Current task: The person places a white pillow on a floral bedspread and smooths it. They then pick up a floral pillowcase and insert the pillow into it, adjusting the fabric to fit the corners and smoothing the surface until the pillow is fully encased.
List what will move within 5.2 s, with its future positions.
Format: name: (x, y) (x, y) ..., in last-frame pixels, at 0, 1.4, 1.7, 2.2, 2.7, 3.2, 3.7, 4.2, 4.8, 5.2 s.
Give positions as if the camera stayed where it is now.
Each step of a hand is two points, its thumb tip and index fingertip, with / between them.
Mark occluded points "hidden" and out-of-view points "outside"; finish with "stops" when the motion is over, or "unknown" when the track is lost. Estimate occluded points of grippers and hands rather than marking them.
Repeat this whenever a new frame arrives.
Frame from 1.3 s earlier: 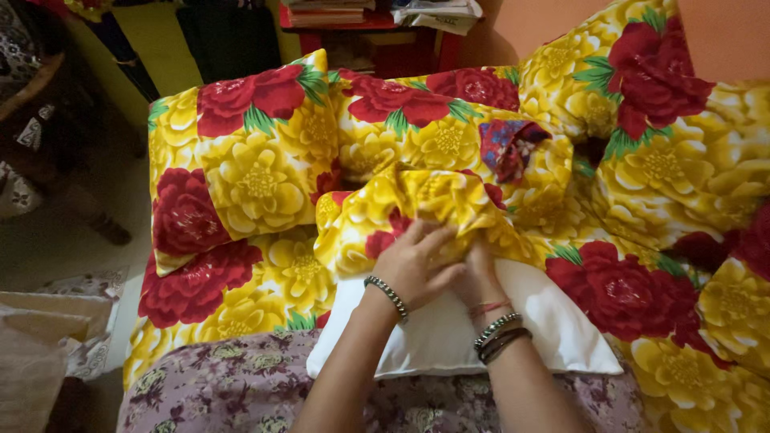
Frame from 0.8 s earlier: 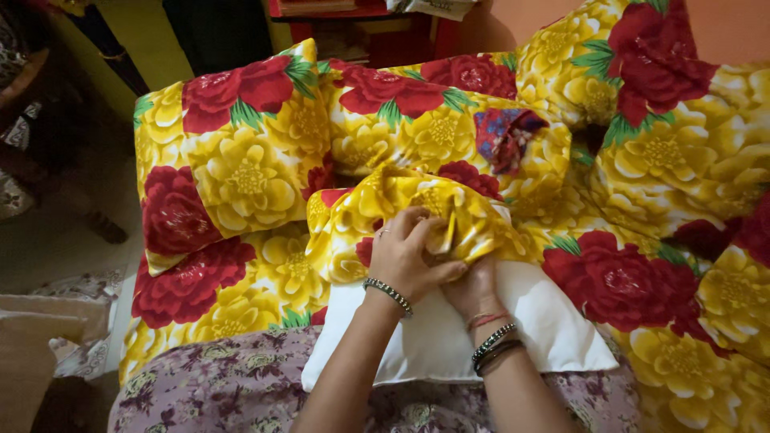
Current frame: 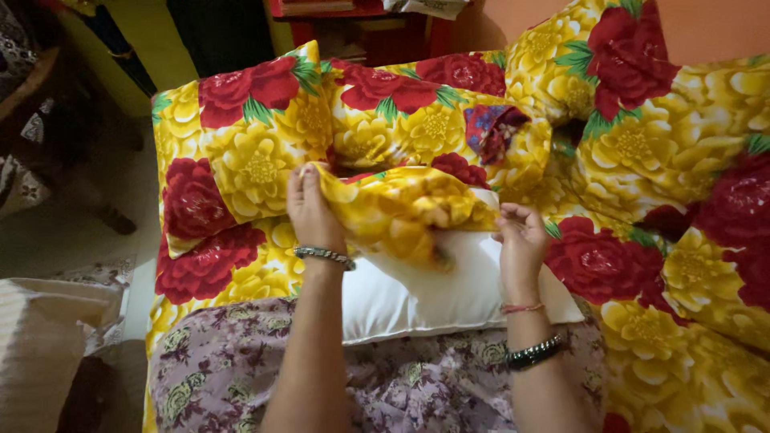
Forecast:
white pillow: (439, 283) (439, 283) (439, 283) (439, 283) (439, 283) (439, 283) (439, 283) (439, 283) (439, 283) (413, 250)
yellow and red floral pillowcase: (407, 214) (406, 197) (407, 199) (418, 224) (419, 223) (419, 227) (409, 226) (381, 166) (354, 129) (362, 136)
left hand: (307, 170)/(320, 170) (328, 210)/(325, 220) (401, 207)/(383, 186) (394, 239)/(379, 217) (391, 247)/(378, 222) (386, 241)/(360, 219) (344, 235)/(347, 238) (254, 134)/(258, 120) (283, 79)/(247, 61) (335, 160)/(332, 156)
right hand: (502, 220)/(505, 210) (480, 254)/(458, 239) (430, 178)/(422, 162) (462, 226)/(471, 208) (384, 223)/(384, 207) (464, 224)/(483, 211) (461, 218)/(469, 221) (488, 116)/(485, 106) (415, 98)/(422, 81) (460, 195)/(466, 194)

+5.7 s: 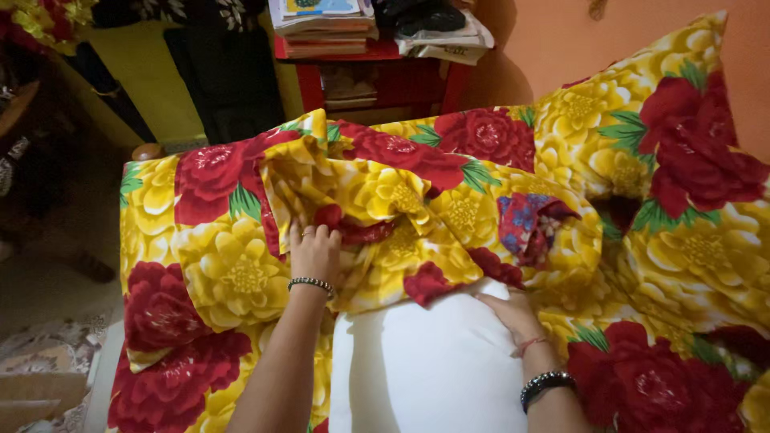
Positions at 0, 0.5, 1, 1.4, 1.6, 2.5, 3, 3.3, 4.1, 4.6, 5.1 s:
white pillow: (431, 370) (438, 400) outside (407, 422) (400, 428) outside outside outside outside outside outside
yellow and red floral pillowcase: (373, 229) (380, 236) (423, 287) (446, 285) (401, 291) (382, 283) (382, 288) (387, 285) (390, 282) (404, 284) (413, 285)
left hand: (335, 248)/(332, 241) (331, 202)/(323, 208) (482, 286)/(454, 276) (352, 316)/(354, 305) (285, 314)/(284, 300) (304, 297)/(310, 300) (279, 331)/(270, 310) (285, 328)/(292, 311) (359, 313)/(356, 303) (351, 296)/(342, 287) (403, 303)/(399, 292)
right hand: (478, 295)/(486, 295) (518, 330)/(511, 310) (425, 324)/(431, 275) (471, 308)/(471, 295) (481, 308)/(479, 296) (461, 324)/(486, 293) (500, 305)/(503, 291) (521, 308)/(521, 298) (369, 374)/(394, 297) (427, 330)/(416, 307) (440, 324)/(434, 302)

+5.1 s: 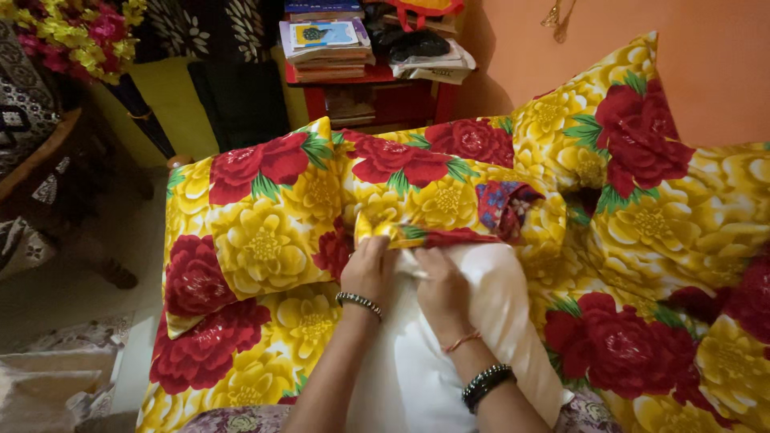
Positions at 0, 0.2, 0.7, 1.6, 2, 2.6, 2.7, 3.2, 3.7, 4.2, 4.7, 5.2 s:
white pillow: (433, 349) (427, 350) (433, 354) (432, 349) (433, 345) (409, 335) (407, 338) (407, 365) (410, 374) (406, 358) (419, 367) (435, 364)
yellow and red floral pillowcase: (397, 236) (397, 242) (407, 253) (363, 271) (363, 268) (325, 275) (325, 275) (364, 275) (387, 273) (405, 270) (429, 284) (441, 285)
left hand: (390, 250)/(387, 241) (407, 252)/(404, 249) (425, 300)/(419, 302) (387, 317)/(372, 308) (379, 320)/(374, 316) (376, 240)/(380, 223) (394, 236)/(396, 225) (480, 299)/(480, 296) (457, 324)/(469, 310) (372, 281)/(363, 281) (359, 311)/(369, 293) (359, 309)/(357, 299)
right hand: (420, 268)/(415, 251) (400, 285)/(397, 271) (407, 264)/(409, 258) (459, 269)/(469, 261) (450, 280)/(454, 289) (430, 284)/(436, 264) (426, 287)/(428, 263) (420, 317)/(416, 295) (438, 301)/(435, 287) (465, 297)/(461, 288) (479, 288)/(470, 284) (476, 291)/(464, 292)

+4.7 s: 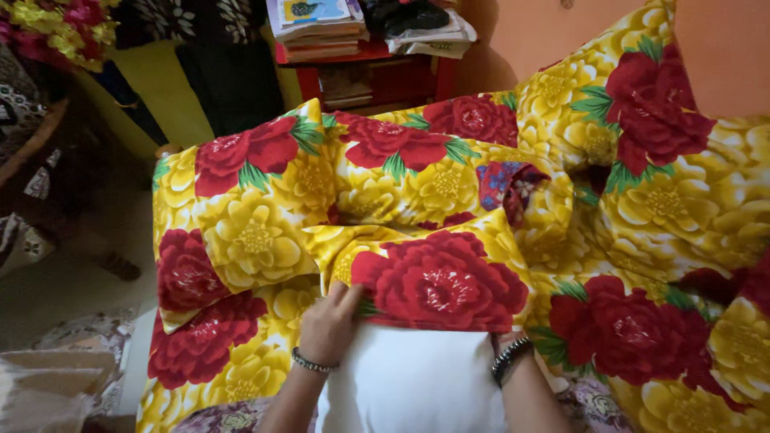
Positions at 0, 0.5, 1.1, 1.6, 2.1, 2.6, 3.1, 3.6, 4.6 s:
white pillow: (415, 361) (431, 357) (429, 349) (427, 366) (422, 356) (387, 319) (412, 330) (414, 342) (403, 350)
yellow and red floral pillowcase: (421, 277) (435, 276) (411, 265) (391, 288) (410, 262) (393, 210) (403, 244) (390, 232) (378, 233)
left hand: (348, 309)/(357, 290) (349, 305)/(347, 295) (388, 293)/(387, 277) (439, 310)/(442, 300) (417, 306)/(420, 285) (328, 244)/(322, 234) (372, 273)/(364, 253) (374, 255)/(367, 251) (373, 264)/(371, 256)
right hand: (474, 278)/(465, 274) (471, 281)/(459, 281) (419, 309)/(427, 310) (410, 301)/(409, 297) (431, 263)/(427, 259) (424, 222)/(423, 216) (453, 260)/(452, 248) (410, 323)/(425, 271) (406, 283)/(404, 247)

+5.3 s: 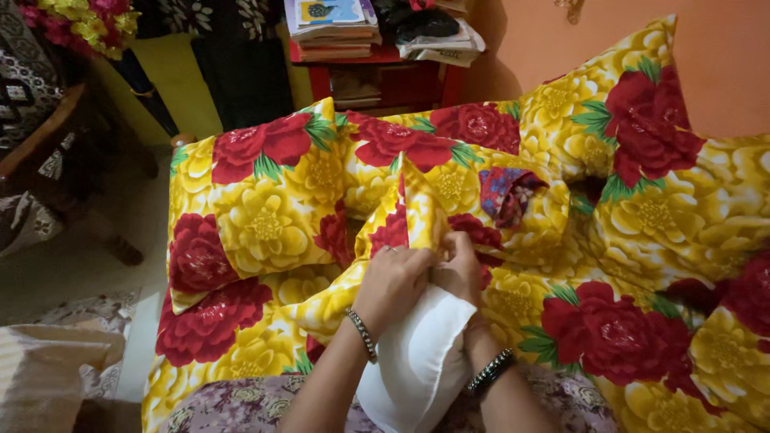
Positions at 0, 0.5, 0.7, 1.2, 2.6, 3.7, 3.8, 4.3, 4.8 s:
white pillow: (415, 337) (406, 320) (408, 326) (426, 317) (397, 305) (394, 314) (398, 315) (401, 293) (422, 281)
yellow and red floral pillowcase: (397, 235) (405, 216) (411, 221) (414, 219) (387, 214) (390, 228) (388, 225) (341, 240) (348, 349)
left hand: (427, 273)/(431, 264) (357, 218)/(361, 199) (331, 227)/(334, 194) (359, 253)/(360, 223) (371, 213)/(363, 207) (332, 249)/(328, 234) (332, 253)/(319, 235) (311, 249)/(301, 251) (329, 225)/(313, 219)
right hand: (428, 257)/(444, 244) (430, 263)/(456, 267) (449, 263)/(473, 266) (516, 278)/(517, 281) (427, 299)/(451, 233) (463, 231)/(469, 229) (478, 229)/(483, 227) (476, 232)/(469, 233) (345, 318)/(327, 222)

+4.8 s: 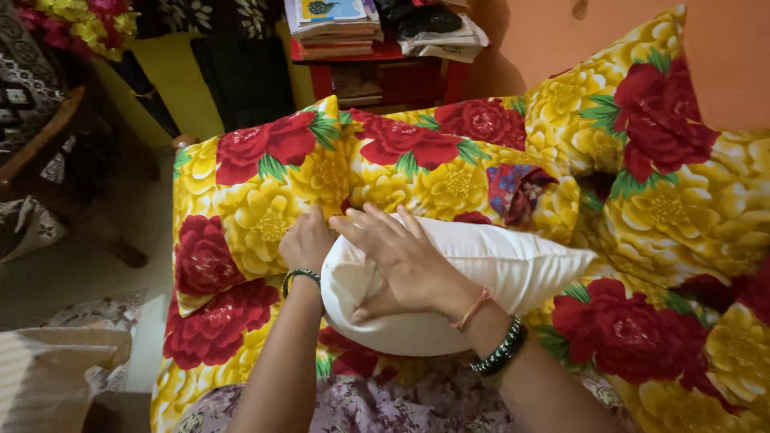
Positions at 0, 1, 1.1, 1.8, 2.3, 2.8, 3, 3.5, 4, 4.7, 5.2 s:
white pillow: (433, 283) (436, 276) (435, 276) (445, 265) (450, 267) (436, 251) (433, 261) (424, 262) (414, 276) (413, 262) (403, 278)
yellow and red floral pillowcase: (355, 351) (345, 321) (344, 321) (336, 224) (329, 225) (328, 221) (317, 224) (312, 234) (305, 231) (310, 229) (321, 230)
left hand: (334, 225)/(318, 219) (341, 216)/(338, 201) (349, 215)/(345, 205) (355, 226)/(351, 223) (385, 222)/(380, 219) (384, 239)/(383, 239) (361, 222)/(355, 221) (365, 217)/(356, 216) (380, 190)/(383, 179) (391, 207)/(391, 191) (417, 213)/(417, 204)
right hand: (355, 321)/(336, 223) (367, 256)/(360, 244) (363, 248)/(358, 236) (360, 242)/(362, 235) (379, 287)/(374, 259) (360, 241)/(359, 227) (365, 265)/(370, 239) (426, 244)/(440, 206) (409, 250)/(410, 247) (432, 250)/(460, 211) (439, 259)/(451, 239)

